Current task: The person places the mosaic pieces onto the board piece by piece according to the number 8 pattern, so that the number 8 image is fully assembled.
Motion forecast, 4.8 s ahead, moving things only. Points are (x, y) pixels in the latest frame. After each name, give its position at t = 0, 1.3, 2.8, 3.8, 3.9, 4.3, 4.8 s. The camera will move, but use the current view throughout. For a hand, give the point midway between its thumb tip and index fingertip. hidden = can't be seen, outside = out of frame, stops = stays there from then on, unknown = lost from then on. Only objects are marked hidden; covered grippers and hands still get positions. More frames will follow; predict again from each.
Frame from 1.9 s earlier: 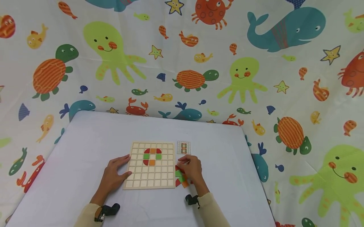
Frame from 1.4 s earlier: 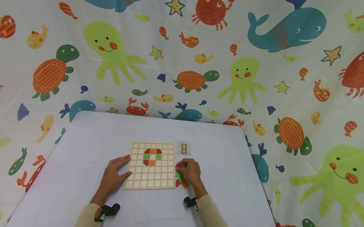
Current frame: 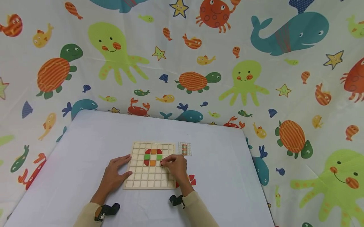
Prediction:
red quarter-circle tile: hidden (184, 172) (182, 171) (174, 163) (173, 162) (162, 163) (149, 167)
right hand: (158, 162) (156, 161) (180, 171) (171, 163) (170, 163) (159, 163) (146, 166)

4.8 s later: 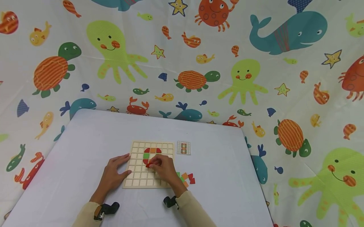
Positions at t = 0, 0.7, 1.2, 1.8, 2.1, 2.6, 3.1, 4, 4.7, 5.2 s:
orange square tile: (185, 176) (185, 176) (185, 176) (185, 176) (185, 176) (185, 176) (187, 177) (178, 171) (157, 166) (152, 168)
right hand: (145, 165) (141, 168) (142, 166) (167, 165) (176, 168) (180, 175) (184, 177) (177, 171) (155, 165) (150, 167)

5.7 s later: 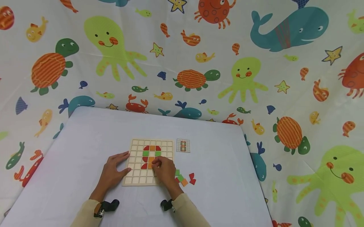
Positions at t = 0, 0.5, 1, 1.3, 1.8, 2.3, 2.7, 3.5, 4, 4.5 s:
red quarter-circle tile: (192, 175) (192, 175) (192, 175) (192, 175) (192, 175) (191, 175) (189, 172) (183, 171) (171, 165) (160, 164)
right hand: (148, 165) (157, 162) (176, 165) (180, 168) (189, 173) (189, 176) (186, 173) (179, 170) (168, 167) (158, 164)

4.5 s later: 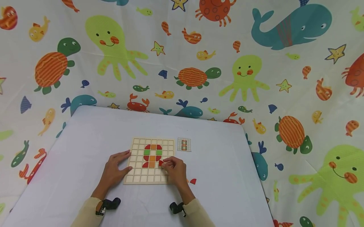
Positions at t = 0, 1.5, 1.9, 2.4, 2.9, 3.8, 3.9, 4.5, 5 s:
green square tile: (177, 171) (177, 171) (177, 171) (177, 171) (177, 171) (177, 170) (177, 170) (166, 168) (153, 169)
right hand: (159, 163) (156, 164) (166, 166) (178, 169) (176, 172) (175, 171) (174, 170) (164, 166) (150, 167)

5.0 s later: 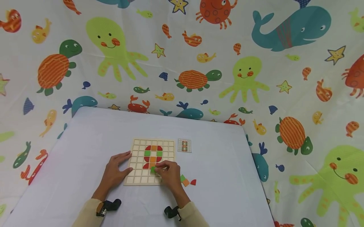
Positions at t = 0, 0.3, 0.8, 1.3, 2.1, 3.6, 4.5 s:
green square tile: (154, 170) (148, 172) stops
green square tile: (183, 178) (183, 178) (183, 178) (183, 178) hidden (179, 175) (159, 172)
right hand: (151, 168) (145, 170) (143, 170) (142, 171) (160, 169) (178, 175) (157, 172)

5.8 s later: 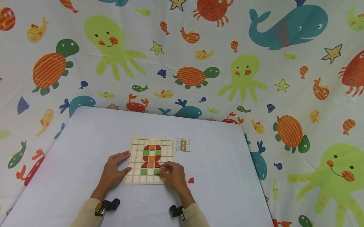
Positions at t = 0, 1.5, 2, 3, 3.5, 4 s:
red quarter-circle tile: (191, 180) (191, 180) (188, 173) (152, 177) (146, 177) (143, 178)
right hand: (156, 170) (187, 181) (185, 173) (147, 178) (142, 177) (140, 178)

